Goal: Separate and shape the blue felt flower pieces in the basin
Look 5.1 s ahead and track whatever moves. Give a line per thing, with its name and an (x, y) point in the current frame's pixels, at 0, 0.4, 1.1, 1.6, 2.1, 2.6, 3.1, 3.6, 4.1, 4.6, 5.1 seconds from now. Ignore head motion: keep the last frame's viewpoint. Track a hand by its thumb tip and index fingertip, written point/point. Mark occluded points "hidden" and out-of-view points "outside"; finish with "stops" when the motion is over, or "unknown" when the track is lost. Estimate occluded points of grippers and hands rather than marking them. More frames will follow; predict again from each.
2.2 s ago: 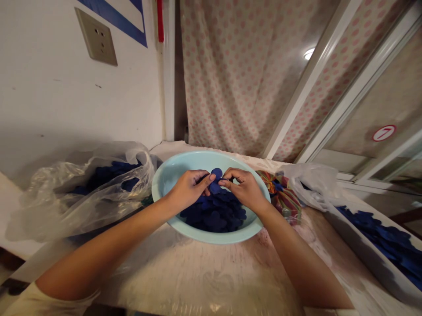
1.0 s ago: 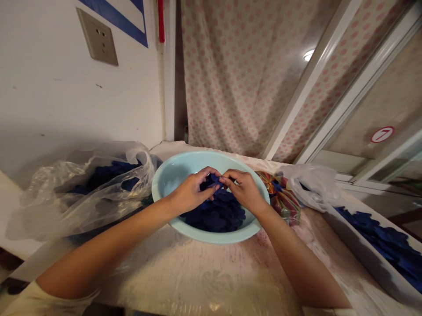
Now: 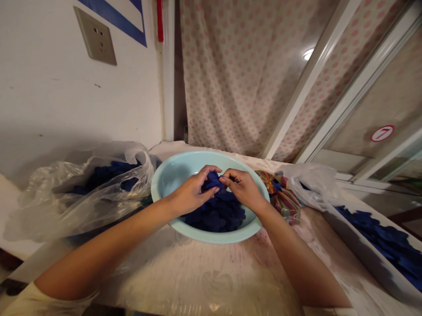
blue felt flower: hidden hidden hidden hidden hidden hidden hidden hidden hidden (226, 180) (234, 173)
left hand: (218, 188)/(222, 173) (218, 191)/(222, 178) (218, 183)/(218, 181) (218, 180)/(214, 187) (221, 191)/(222, 175) (219, 191)/(216, 182) (216, 185)/(215, 184) (218, 182)/(214, 182) (217, 184)/(214, 183) (221, 188)/(215, 189) (218, 183)/(214, 190)
right hand: (220, 178)/(226, 187) (229, 168)/(230, 176) (222, 176)/(223, 185) (223, 173)/(226, 177) (222, 179)/(218, 180) (219, 181)/(215, 185) (227, 176)/(225, 182) (226, 171)/(224, 174) (221, 178)/(219, 178) (222, 174)/(233, 186) (234, 165)/(239, 179)

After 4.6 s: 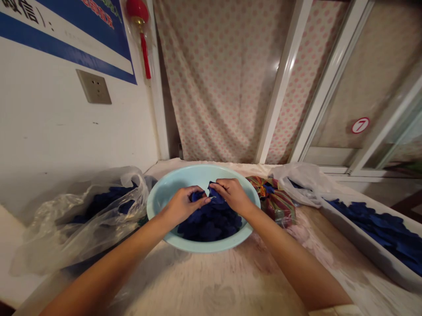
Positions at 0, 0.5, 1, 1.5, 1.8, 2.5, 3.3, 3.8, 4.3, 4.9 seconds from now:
blue felt flower: (214, 190) (220, 183) hidden hidden hidden hidden hidden hidden hidden hidden
left hand: (211, 198)/(206, 200) (207, 194)/(205, 201) (206, 198)/(210, 182) (211, 204)/(204, 176) (206, 192)/(199, 174) (203, 193)/(199, 197) (198, 188)/(200, 177) (226, 207)/(231, 203) (287, 213)/(279, 208) (281, 202)/(280, 197)
right hand: (210, 185)/(222, 195) (218, 175)/(226, 188) (204, 199)/(201, 179) (205, 197)/(207, 200) (212, 183)/(220, 193) (214, 181)/(222, 188) (256, 189)/(255, 189) unknown

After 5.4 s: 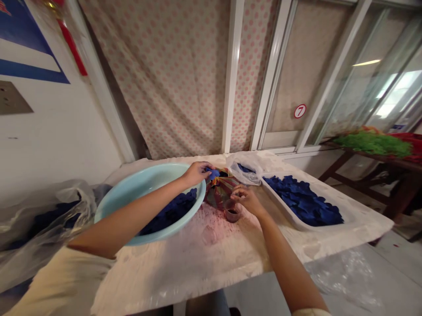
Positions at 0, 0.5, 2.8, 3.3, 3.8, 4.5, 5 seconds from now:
blue felt flower stack: hidden hidden hidden hidden hidden (211, 164) (160, 213)
left hand: (212, 172)/(216, 170) (163, 192)/(171, 187) unknown
right hand: (231, 195)/(233, 198) (238, 190)/(240, 192) (234, 194)/(235, 196) (235, 193)/(235, 195) (234, 193)/(234, 196) (235, 191)/(236, 194) (181, 220)/(177, 201)

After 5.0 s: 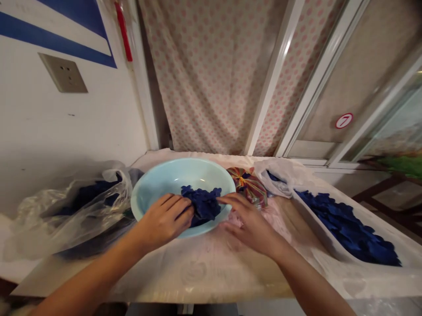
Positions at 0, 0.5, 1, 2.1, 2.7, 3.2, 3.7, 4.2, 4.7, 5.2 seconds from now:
blue felt flower stack: (200, 211) (189, 219) (207, 236) (192, 223) (204, 186) (204, 188) (200, 201) (199, 209) (193, 210) (196, 209)
left hand: (191, 214)/(190, 215) (182, 221)/(183, 222) (198, 243)/(204, 241) (181, 221)/(186, 220) (197, 183)/(203, 182) (192, 186)/(203, 185) (186, 198)/(200, 195) (184, 203)/(199, 204) (175, 209)/(197, 205) (182, 203)/(196, 205)
right hand: (221, 223)/(218, 202) (200, 225)/(193, 222) (212, 249)/(208, 240) (208, 231)/(200, 221) (212, 194)/(206, 185) (233, 185)/(230, 178) unknown

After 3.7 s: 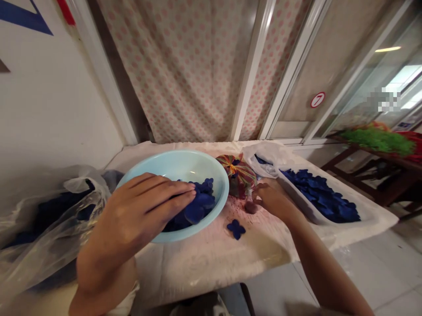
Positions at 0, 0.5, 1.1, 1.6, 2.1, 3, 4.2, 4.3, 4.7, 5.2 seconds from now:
blue felt flower stack: (197, 206) (199, 219) (192, 223) (195, 218) (194, 210) (174, 182) (171, 168) (172, 170) (174, 164) (178, 160)
left hand: (181, 206)/(197, 199) (179, 217)/(197, 212) (170, 227)/(196, 214) (177, 214)/(193, 213) (187, 209)/(195, 205) (165, 184)/(173, 181) (172, 158)/(175, 157) (176, 164)/(176, 158) (173, 158)/(173, 146) (177, 157)/(176, 149)

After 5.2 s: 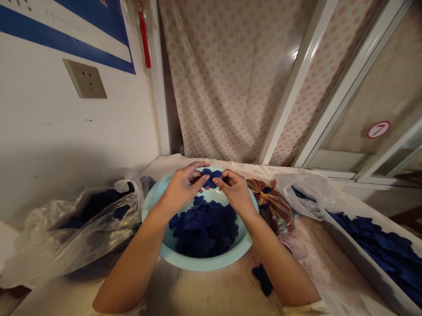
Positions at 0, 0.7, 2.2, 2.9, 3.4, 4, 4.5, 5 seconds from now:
blue felt flower stack: (211, 178) (212, 179) (213, 178) (209, 178) (199, 173) (209, 180) (210, 178) (208, 181)
left hand: (211, 175)/(211, 166) (212, 179)/(210, 174) (213, 179)/(214, 175) (211, 174)/(207, 180) (201, 167)/(198, 170) (210, 175)/(209, 174) (213, 180)/(212, 174) (214, 185)/(215, 179)
right hand: (213, 178)/(220, 184) (217, 176)/(220, 188) (214, 179)/(224, 188) (215, 177)/(217, 192) (224, 171)/(222, 177) (211, 181)/(217, 186) (213, 180)/(218, 190) (216, 178)/(220, 184)

